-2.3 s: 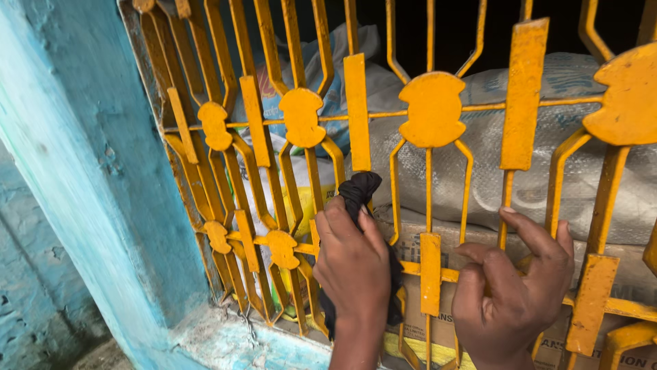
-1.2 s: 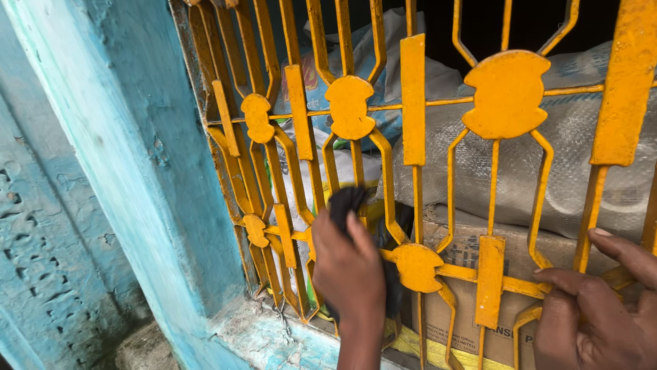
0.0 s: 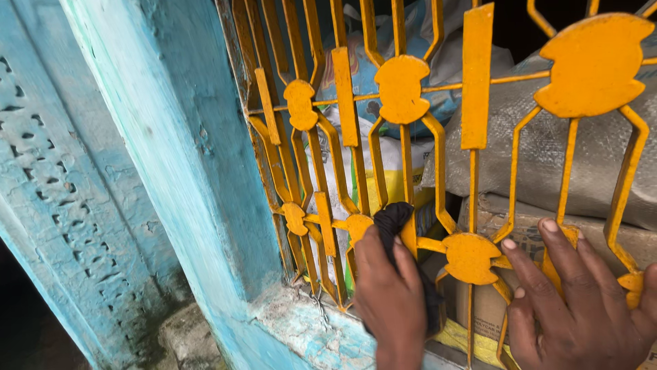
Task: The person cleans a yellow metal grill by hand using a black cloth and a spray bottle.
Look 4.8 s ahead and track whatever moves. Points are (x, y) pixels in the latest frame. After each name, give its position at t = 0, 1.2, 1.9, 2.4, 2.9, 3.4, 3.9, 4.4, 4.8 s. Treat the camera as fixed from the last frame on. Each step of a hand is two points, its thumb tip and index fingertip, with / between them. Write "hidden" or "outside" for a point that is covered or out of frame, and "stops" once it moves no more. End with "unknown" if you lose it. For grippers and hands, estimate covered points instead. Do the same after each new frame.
black cloth: (402, 252) (318, 248) (309, 247) (312, 246) (305, 241) (296, 246) (328, 270) (332, 265) (342, 294)
left hand: (396, 244)/(377, 229) (311, 228)/(286, 225) (311, 235)/(287, 224) (309, 228)/(289, 218) (296, 223)/(279, 210) (312, 222)/(309, 206) (310, 227)/(301, 217) (340, 227)/(327, 223) (337, 238)/(326, 234)
right hand: (530, 293)/(519, 249) (536, 302)/(522, 271) (384, 260)/(371, 214) (371, 263)/(356, 227) (374, 267)/(358, 230) (375, 266)/(359, 232) (377, 275)/(364, 239) stops

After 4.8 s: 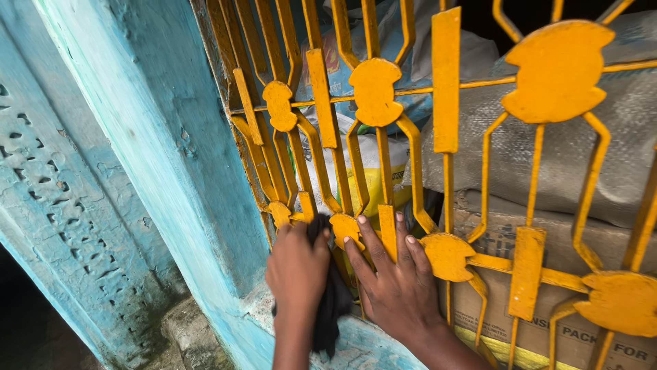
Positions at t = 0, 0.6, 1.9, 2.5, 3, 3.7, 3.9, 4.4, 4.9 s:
black cloth: (328, 288) (426, 290) (483, 338) outside outside outside outside outside outside
left hand: (323, 233)/(312, 229) (425, 234)/(441, 205) (475, 271)/(459, 245) outside outside outside outside outside (392, 361)/(352, 354)
right hand: (363, 271)/(350, 237) (459, 298)/(452, 292) outside/(579, 363) outside outside unknown

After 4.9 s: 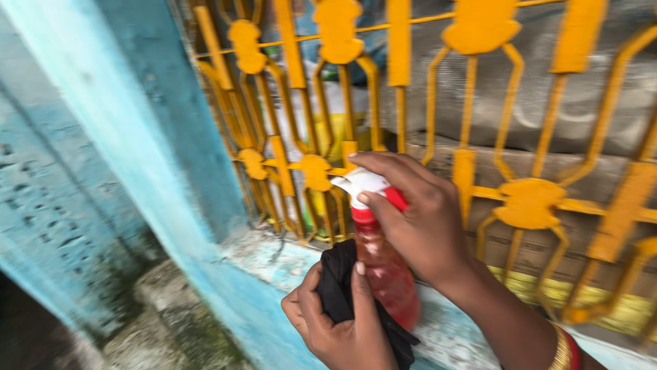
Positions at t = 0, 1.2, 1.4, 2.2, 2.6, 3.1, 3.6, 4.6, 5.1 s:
black cloth: (349, 293) (355, 264) (438, 265) outside outside outside outside outside outside
red spray bottle with white nozzle: (382, 257) (326, 163) (326, 163) (326, 163) (326, 163) (326, 163) (326, 163) hidden hidden
left hand: (357, 266)/(324, 265) (336, 247)/(336, 237) (389, 244)/(414, 220) (623, 184)/(576, 133) (596, 183)/(560, 140) (563, 195)/(539, 132) (567, 195)/(541, 136) (571, 215)/(530, 148) (576, 205)/(542, 146)
right hand: (367, 195)/(357, 154) (372, 258)/(364, 214) (449, 288)/(440, 246) outside outside outside outside outside outside

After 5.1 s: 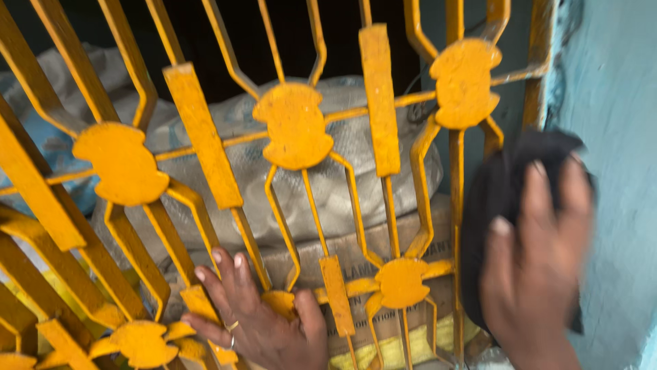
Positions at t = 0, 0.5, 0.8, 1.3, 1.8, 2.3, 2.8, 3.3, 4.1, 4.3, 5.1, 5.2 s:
black cloth: (513, 211) (507, 274) (492, 278) (587, 276) (609, 287) (585, 300) (509, 351) (471, 349) outside (470, 366) outside outside
left hand: (296, 289)/(236, 260) (294, 292)/(237, 262) (369, 267)/(331, 240) (456, 269)/(423, 229) (438, 276)/(418, 237) (442, 271)/(419, 236) (438, 287)/(421, 250) (421, 290)/(424, 261) (424, 304)/(419, 265) (430, 309)/(420, 271) (407, 315)/(417, 283) (407, 318)/(416, 284)
right hand: (508, 227)/(533, 180) (519, 299)/(524, 249) (488, 283)/(515, 244) (519, 259)/(492, 210) (521, 261)/(480, 222) (510, 261)/(485, 219) outside/(492, 338) outside/(455, 346) outside/(456, 369) outside/(454, 354) outside/(451, 362) outside/(453, 360)

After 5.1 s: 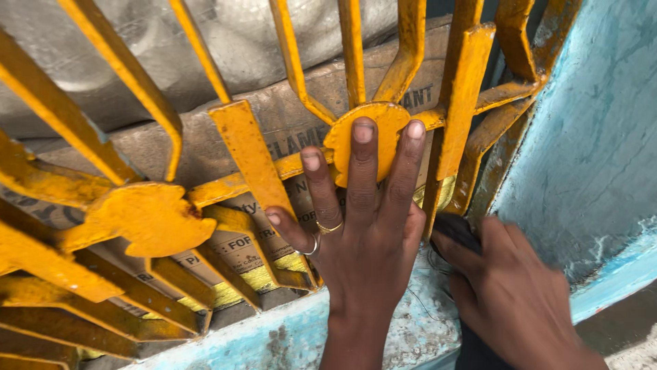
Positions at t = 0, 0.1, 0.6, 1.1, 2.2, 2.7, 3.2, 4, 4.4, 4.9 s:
black cloth: (460, 257) (458, 265) (457, 269) (466, 267) (427, 243) (428, 253) (421, 242) (435, 270) (388, 257) (358, 259)
left hand: (389, 189)/(410, 139) (389, 193)/(408, 141) (390, 195)/(409, 137) (395, 193)/(416, 133) (374, 224)/(380, 187) (376, 237)/(376, 186) (373, 240)/(374, 186) (297, 265)/(266, 219) (272, 263)/(235, 222) (241, 268)/(191, 232)
right hand: (456, 279)/(438, 235) (450, 267)/(439, 232) (447, 269)/(435, 234) (453, 270)/(437, 232) (433, 291)/(412, 231) (426, 300)/(414, 232) (417, 286)/(408, 222) (434, 316)/(420, 250) (403, 301)/(370, 255) (370, 306)/(333, 255)

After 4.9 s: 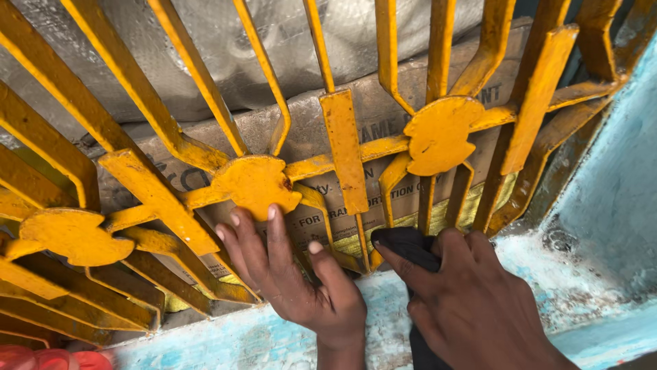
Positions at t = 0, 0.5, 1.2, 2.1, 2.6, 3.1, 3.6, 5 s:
black cloth: (411, 255) (399, 271) (385, 293) (358, 275) (365, 275) (381, 285) (358, 292) (327, 286)
left hand: (309, 248)/(271, 209) (313, 250)/(271, 212) (285, 263)/(234, 227) (280, 282)/(274, 233) (287, 274)/(282, 238) (290, 279)/(276, 232) (279, 280)/(270, 232) (222, 302)/(250, 274)
right hand: (420, 302)/(386, 249) (409, 327)/(391, 274) (405, 358)/(368, 291) (367, 326)/(347, 256) (373, 324)/(354, 263) (390, 336)/(365, 271) (355, 322)/(346, 257) (325, 345)/(325, 269)

